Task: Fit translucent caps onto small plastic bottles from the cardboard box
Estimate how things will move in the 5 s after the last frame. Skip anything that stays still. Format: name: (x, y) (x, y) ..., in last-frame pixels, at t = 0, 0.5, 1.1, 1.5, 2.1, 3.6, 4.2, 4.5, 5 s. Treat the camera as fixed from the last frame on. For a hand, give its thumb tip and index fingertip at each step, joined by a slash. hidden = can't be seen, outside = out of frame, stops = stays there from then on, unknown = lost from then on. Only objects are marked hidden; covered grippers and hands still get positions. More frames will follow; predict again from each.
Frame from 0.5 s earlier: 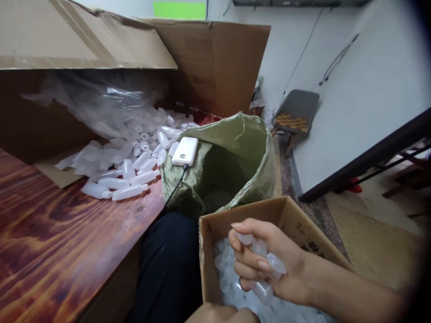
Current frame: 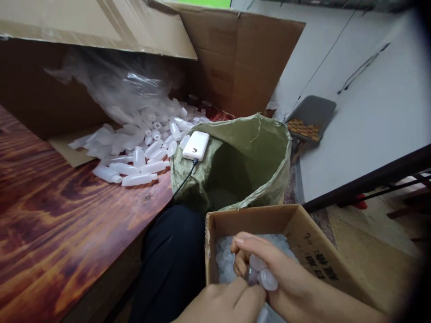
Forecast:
handful of translucent caps: (261, 273) (264, 262) (264, 235) (276, 248) (309, 271) outside (355, 254) (337, 250) (268, 266)
small translucent plastic bottle: hidden hidden (227, 248) (223, 243) (230, 260) (237, 278) hidden hidden hidden
left hand: outside/(264, 302) outside/(262, 295) (236, 248)/(228, 243) (227, 230)/(221, 238) (226, 230)/(237, 265) (241, 305)/(224, 283) (266, 257)/(255, 246) outside outside
right hand: (235, 237)/(241, 256) (232, 231)/(238, 239) (245, 234)/(244, 231) (251, 253)/(245, 240) (272, 321)/(250, 237) (251, 257)/(276, 289) (304, 184)/(316, 201) (306, 188)/(315, 202) (248, 222)/(252, 243)

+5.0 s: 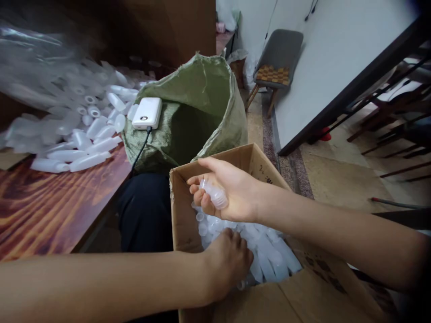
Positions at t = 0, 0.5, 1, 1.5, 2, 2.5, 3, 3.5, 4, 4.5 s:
handful of translucent caps: (214, 191) (220, 177) (199, 174) hidden hidden hidden hidden (214, 196) (222, 163) hidden
small translucent plastic bottle: hidden hidden (173, 201) (165, 193) (168, 192) (170, 193) (150, 189) (174, 122) hidden hidden
left hand: (236, 269)/(240, 257) (231, 255)/(239, 238) (182, 207)/(187, 172) (169, 183)/(177, 206) (171, 177)/(175, 207) (173, 179)/(174, 209) (149, 186)/(157, 205) (180, 115)/(181, 137) (194, 170)/(192, 167) (187, 159)/(190, 173)
right hand: (196, 165)/(196, 178) (197, 144)/(193, 171) (195, 179)/(178, 170) (201, 208)/(176, 206) (198, 230)/(181, 197) (190, 222)/(188, 208) (174, 198)/(193, 212) (191, 173)/(192, 190) (208, 143)/(208, 165) (206, 164)/(208, 155)

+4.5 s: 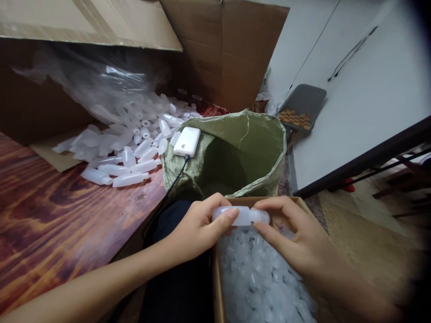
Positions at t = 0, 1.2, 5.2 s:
small translucent plastic bottle: (232, 215) (244, 243) hidden
left hand: (237, 211)/(232, 220) (242, 223)/(221, 240) unknown
right hand: (255, 220)/(256, 208) (263, 258)/(254, 242) (246, 242)/(235, 219)

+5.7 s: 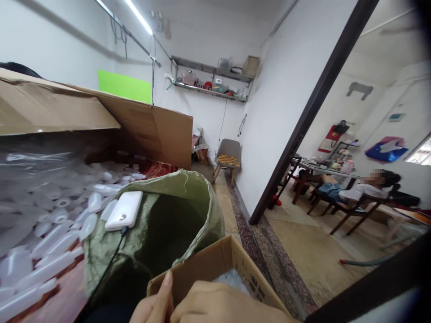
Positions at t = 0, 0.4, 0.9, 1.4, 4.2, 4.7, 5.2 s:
handful of translucent caps: hidden hidden hidden hidden (193, 312) (204, 274) (195, 279)
right hand: outside outside outside outside (172, 303)/(186, 315) (189, 270)/(180, 268) (179, 300)/(175, 296)

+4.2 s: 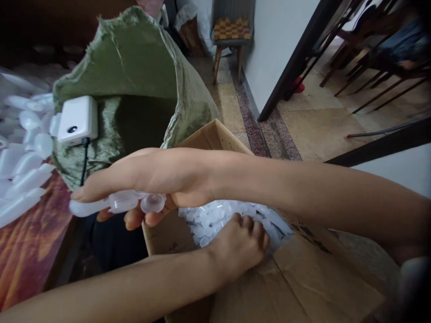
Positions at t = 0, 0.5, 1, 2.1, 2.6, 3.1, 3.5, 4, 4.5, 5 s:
handful of translucent caps: (125, 202) (123, 162) (133, 170) (142, 171) (151, 179) (159, 187) (165, 192) (156, 191) (154, 184) (159, 159)
small translucent plastic bottle: hidden (167, 217) (153, 216) (147, 214) (149, 216) (146, 219) (148, 218) (145, 218) (145, 199) (113, 135)
left hand: (256, 242)/(257, 238) (184, 213)/(182, 221) (169, 215)/(169, 222) (162, 225)/(161, 226) (162, 231)/(162, 230) (159, 233)/(154, 237) (160, 234)/(150, 238) (158, 235)/(157, 235) (152, 204)/(152, 195) (132, 140)/(115, 153)
right hand: (66, 203)/(97, 209) (66, 162)/(64, 162) (110, 193)/(114, 189) (113, 194)/(125, 196) (128, 196)/(150, 206) (128, 207)/(132, 208) (151, 217)/(141, 211) (137, 215)/(142, 205) (128, 196)/(145, 193) (123, 138)/(130, 140)

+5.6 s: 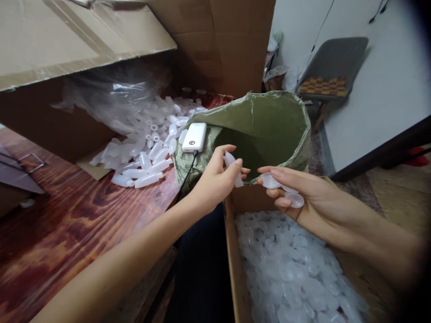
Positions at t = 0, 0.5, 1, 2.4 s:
handful of translucent caps: (284, 190) (275, 223) (270, 224) hidden
small translucent plastic bottle: (233, 169) (226, 211) (224, 224) (243, 246)
left hand: (240, 160)/(236, 150) (234, 192)/(219, 206) (224, 202)/(224, 223) (241, 223)/(225, 244)
right hand: (271, 172)/(262, 172) (252, 222)/(254, 218) (240, 225)/(246, 215) (288, 270)/(267, 241)

